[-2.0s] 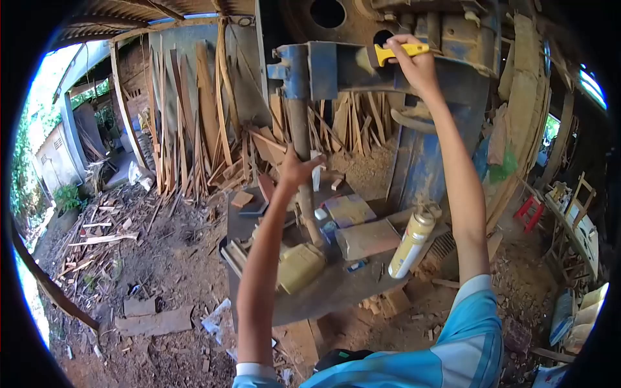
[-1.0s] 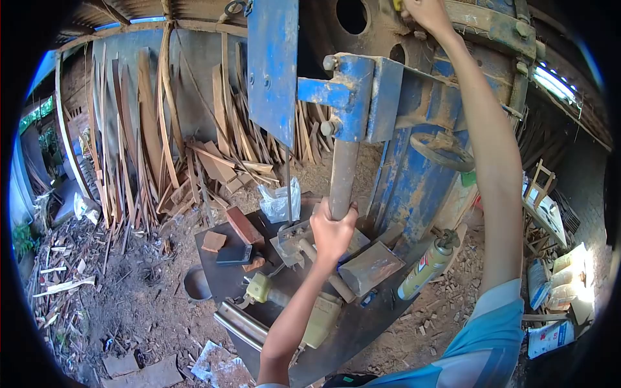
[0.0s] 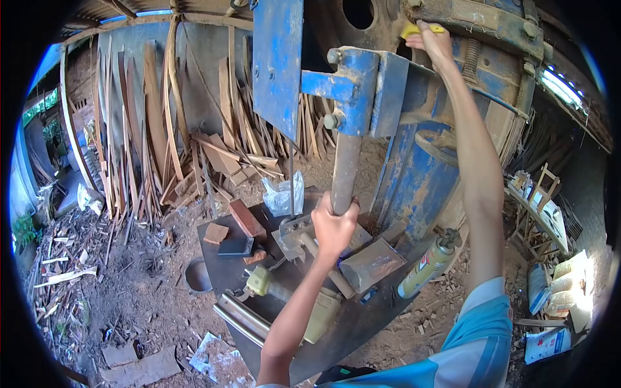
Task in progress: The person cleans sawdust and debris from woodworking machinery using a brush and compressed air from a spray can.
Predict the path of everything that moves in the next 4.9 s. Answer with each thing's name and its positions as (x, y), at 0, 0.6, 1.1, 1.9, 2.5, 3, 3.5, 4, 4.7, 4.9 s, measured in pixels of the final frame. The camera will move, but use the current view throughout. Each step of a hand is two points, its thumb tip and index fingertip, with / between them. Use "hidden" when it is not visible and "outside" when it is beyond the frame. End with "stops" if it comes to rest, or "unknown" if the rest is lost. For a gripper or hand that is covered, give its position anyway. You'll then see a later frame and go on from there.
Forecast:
yellow-handled paintbrush: (413, 30) (409, 33) (410, 39) (450, 55) (447, 102) (439, 100) (455, 97) (455, 122) (467, 111) (445, 129)
right hand: (416, 21)/(414, 28) (410, 27)/(412, 33) (396, 38)/(403, 46) (470, 47)/(463, 54) (442, 94)/(448, 100) (434, 95)/(437, 101) (455, 85)/(456, 89) (462, 114)/(460, 116) (469, 99)/(468, 108) (454, 96)/(454, 109)

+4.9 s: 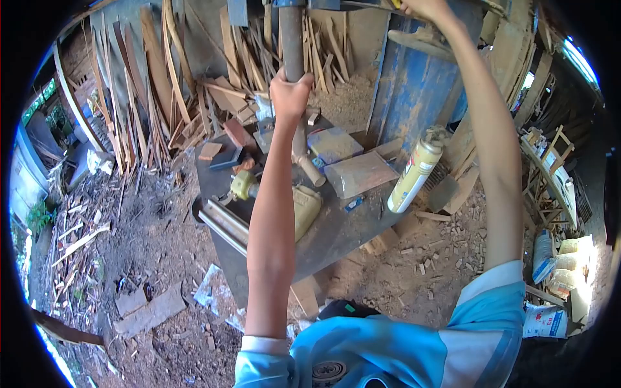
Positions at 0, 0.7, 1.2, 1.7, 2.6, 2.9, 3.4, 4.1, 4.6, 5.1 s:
yellow-handled paintbrush: (395, 4) hidden hidden outside outside outside outside outside outside outside

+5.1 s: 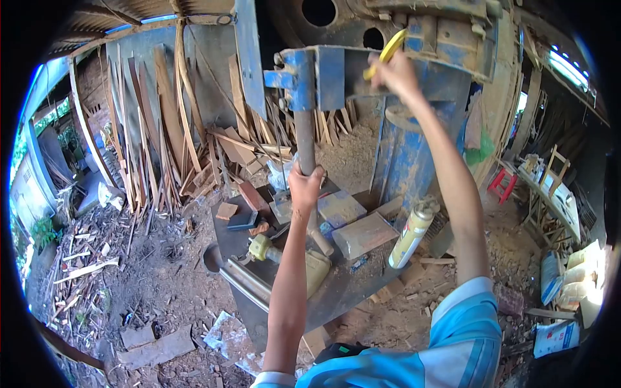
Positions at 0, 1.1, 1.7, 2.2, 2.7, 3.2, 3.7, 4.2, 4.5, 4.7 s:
yellow-handled paintbrush: (380, 60) (388, 68) (417, 170) (376, 312) (372, 320) (391, 296) (430, 282) (462, 221) (463, 204) (473, 201)
tall yellow spray can: (411, 235) (411, 235) (411, 235) (411, 235) (411, 235) (411, 235) (411, 235) (432, 224) (432, 229) (431, 233)
left hand: (319, 168)/(314, 170) (321, 169)/(317, 170) (318, 169)/(313, 167) (318, 169)/(317, 172) (342, 250)/(337, 240) (339, 295)/(358, 295) (401, 263)/(391, 239) (431, 232)/(418, 216) stops
right hand: (375, 56)/(380, 58) (379, 65)/(379, 72) (406, 166)/(402, 161) (374, 311)/(373, 310) (373, 318)/(373, 314) (383, 298)/(383, 298) (426, 282)/(428, 278) (455, 223)/(458, 216) (459, 208)/(457, 205) (470, 196)/(466, 196)

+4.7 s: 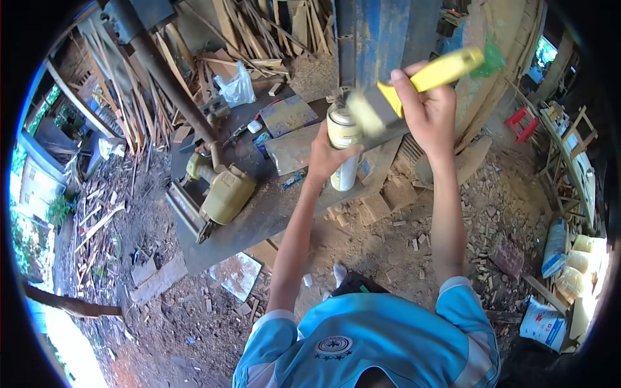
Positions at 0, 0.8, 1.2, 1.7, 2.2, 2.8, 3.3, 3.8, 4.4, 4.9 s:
yellow-handled paintbrush: (403, 90) (372, 42) (385, 90) (389, 110) (384, 109) (409, 114) (450, 86) (405, 155) (200, 187) (189, 190)
tall yellow spray can: (343, 145) (364, 134) (355, 138) (362, 137) (355, 137) (348, 133) (354, 132) (284, 216) (196, 348) (180, 344)
left hand: (361, 147)/(343, 119) (383, 138)/(353, 118) (376, 128)/(344, 112) (371, 153)/(351, 114) (358, 124)/(340, 100) (364, 126)/(340, 107) (372, 130)/(340, 109) (304, 215)/(271, 190) (193, 344)/(181, 342) (178, 338)/(169, 337)
right hand: (388, 78)/(388, 81) (352, 49)/(363, 49) (370, 88)/(384, 84) (383, 115)/(377, 94) (370, 116)/(363, 97) (391, 118)/(390, 110) (430, 80)/(427, 75) (399, 148)/(390, 149) (203, 190)/(201, 187) (189, 201)/(188, 198)

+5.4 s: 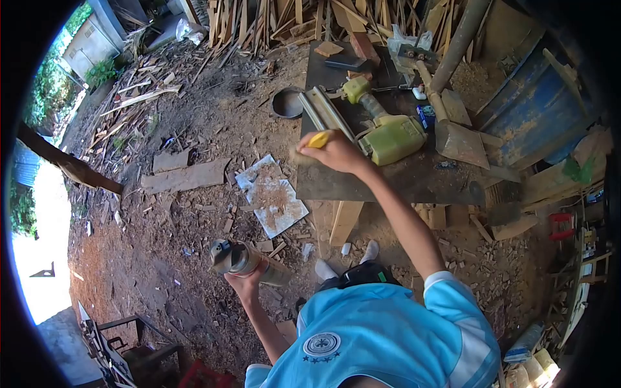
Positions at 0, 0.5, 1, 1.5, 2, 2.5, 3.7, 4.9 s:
yellow-handled paintbrush: (312, 145) (369, 199) (331, 88) (314, 77) (422, 193) (486, 226) (495, 226) (481, 142)
tall yellow spray can: (248, 263) (248, 251) (307, 134) (338, 120) (359, 78) (396, 70) (487, 88) (487, 88)
left hand: (263, 262)/(243, 250) (251, 257)/(222, 238) (321, 170)/(287, 139) (333, 174)/(302, 153) (334, 118)/(300, 100) (381, 84)/(359, 63) (452, 167)/(456, 160) (450, 128)/(442, 130)
right hand: (307, 149)/(306, 147) (368, 200)/(367, 196) (327, 97)/(326, 94) (311, 84)/(308, 82) (420, 196)/(415, 192) (489, 224)/(487, 222) (491, 222)/(491, 218) (489, 143)/(487, 142)

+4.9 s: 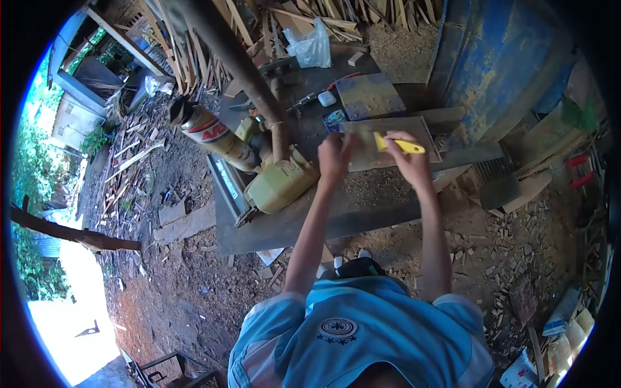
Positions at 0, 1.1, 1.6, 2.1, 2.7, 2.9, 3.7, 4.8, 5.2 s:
yellow-handled paintbrush: (388, 144) (379, 191) (323, 218) (372, 193) (287, 240) (275, 224) (381, 168) (226, 267) (422, 158)
dusty clear plastic bag with reddish contents: (391, 143) (386, 86) (394, 69) (367, 69) (381, 76) (385, 91) (227, 125) (157, 303) (217, 258)
left hand: (348, 138)/(344, 141) (400, 46)/(395, 54) (401, 19)/(383, 33) (366, 2)/(340, 31) outside/(359, 20) (391, 11)/(368, 34) (97, 174)/(83, 156) (122, 336)/(124, 336) (170, 300)/(174, 296)
right hand: (401, 141)/(401, 138) (382, 185)/(381, 181) (329, 219)/(330, 214) (376, 197)/(378, 194) (288, 241)/(293, 234) (277, 231)/(285, 225) (375, 157)/(373, 158) (226, 273)/(230, 271) (399, 156)/(399, 162)

